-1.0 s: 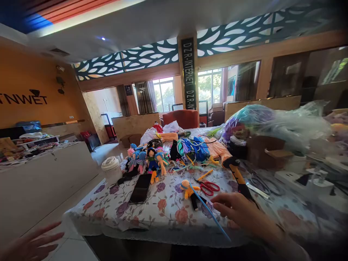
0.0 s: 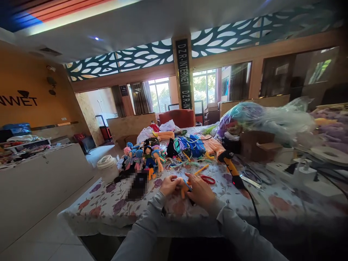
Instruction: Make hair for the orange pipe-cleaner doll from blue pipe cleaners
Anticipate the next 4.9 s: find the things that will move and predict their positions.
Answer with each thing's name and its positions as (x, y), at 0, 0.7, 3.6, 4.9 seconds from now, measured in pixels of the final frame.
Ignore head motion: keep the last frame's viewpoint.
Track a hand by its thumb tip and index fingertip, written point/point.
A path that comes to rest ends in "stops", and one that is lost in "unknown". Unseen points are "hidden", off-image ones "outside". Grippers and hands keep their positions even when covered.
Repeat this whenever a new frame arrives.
orange pipe-cleaner doll: (183, 188) (190, 212) (162, 203) (175, 208)
long blue pipe cleaner: (211, 207) (216, 211) (182, 187) (202, 193)
left hand: (181, 177)/(181, 178) (183, 218)/(178, 206) (166, 215)/(159, 212) (181, 222)/(171, 219)
right hand: (189, 190)/(185, 175) (207, 213)/(200, 207) (220, 180)/(218, 179) unknown

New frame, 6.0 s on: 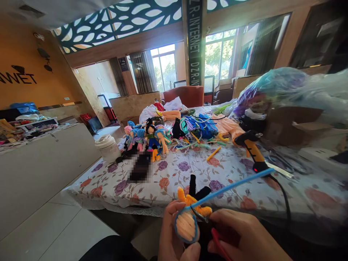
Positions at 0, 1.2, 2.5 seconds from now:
orange pipe-cleaner doll: (191, 210) (187, 201) (185, 179)
long blue pipe cleaner: (231, 186) (222, 181) (211, 164)
red-handled scissors: (215, 236) (205, 225) (202, 196)
left hand: (196, 240)/(184, 208) (195, 217)/(183, 205) (192, 193)/(182, 180)
right hand: (214, 239)/(207, 233) (202, 233)/(200, 226) (196, 196)/(202, 200)

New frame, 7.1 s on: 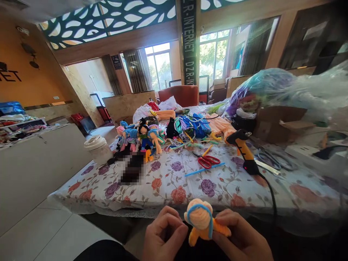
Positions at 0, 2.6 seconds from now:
orange pipe-cleaner doll: (203, 223) (214, 228)
right hand: (212, 231)/(218, 230) (223, 236)/(225, 234)

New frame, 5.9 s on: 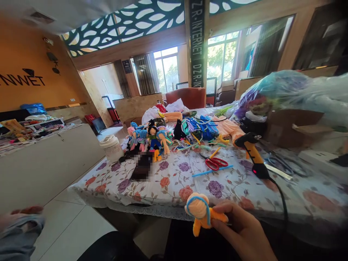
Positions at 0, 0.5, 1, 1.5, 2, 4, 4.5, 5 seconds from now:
orange pipe-cleaner doll: (202, 215) (197, 217) (189, 208) (186, 175) (189, 177) stops
right hand: (211, 218)/(212, 215) (205, 222)/(207, 222) (196, 207)/(198, 208) (189, 165)/(188, 167) (154, 181)/(151, 183) (95, 175)/(98, 180) (82, 184)/(81, 191) (101, 224)/(74, 218)

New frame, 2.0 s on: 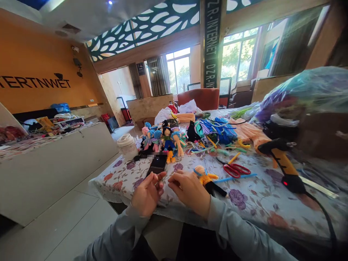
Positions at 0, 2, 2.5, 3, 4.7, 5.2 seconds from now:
orange pipe-cleaner doll: (206, 179) (206, 179) (206, 179) (206, 179) (204, 179) (207, 195)
left hand: (155, 174)/(156, 180) (62, 203)/(80, 210) unknown
right hand: (171, 183)/(168, 184) (115, 171)/(117, 176) (105, 179)/(103, 186) (121, 220)/(97, 211) (216, 187)/(217, 189) (224, 208)/(225, 209)

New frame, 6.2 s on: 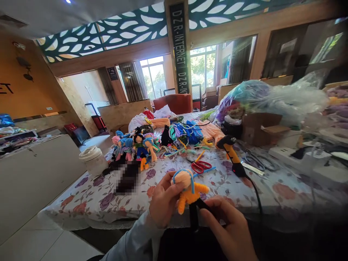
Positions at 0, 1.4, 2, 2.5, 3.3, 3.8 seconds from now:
orange pipe-cleaner doll: (189, 191) (173, 226) (172, 226) (168, 221) (174, 222) hidden
left hand: (184, 182)/(182, 175) (164, 224)/(168, 213) (165, 232)/(163, 214) (164, 235)/(161, 220) (167, 229)/(164, 214) unknown
right hand: (204, 209)/(205, 208) (186, 227)/(180, 225) (186, 224)/(184, 229) (182, 228)/(174, 231) (189, 221)/(183, 225) (228, 169)/(230, 162)

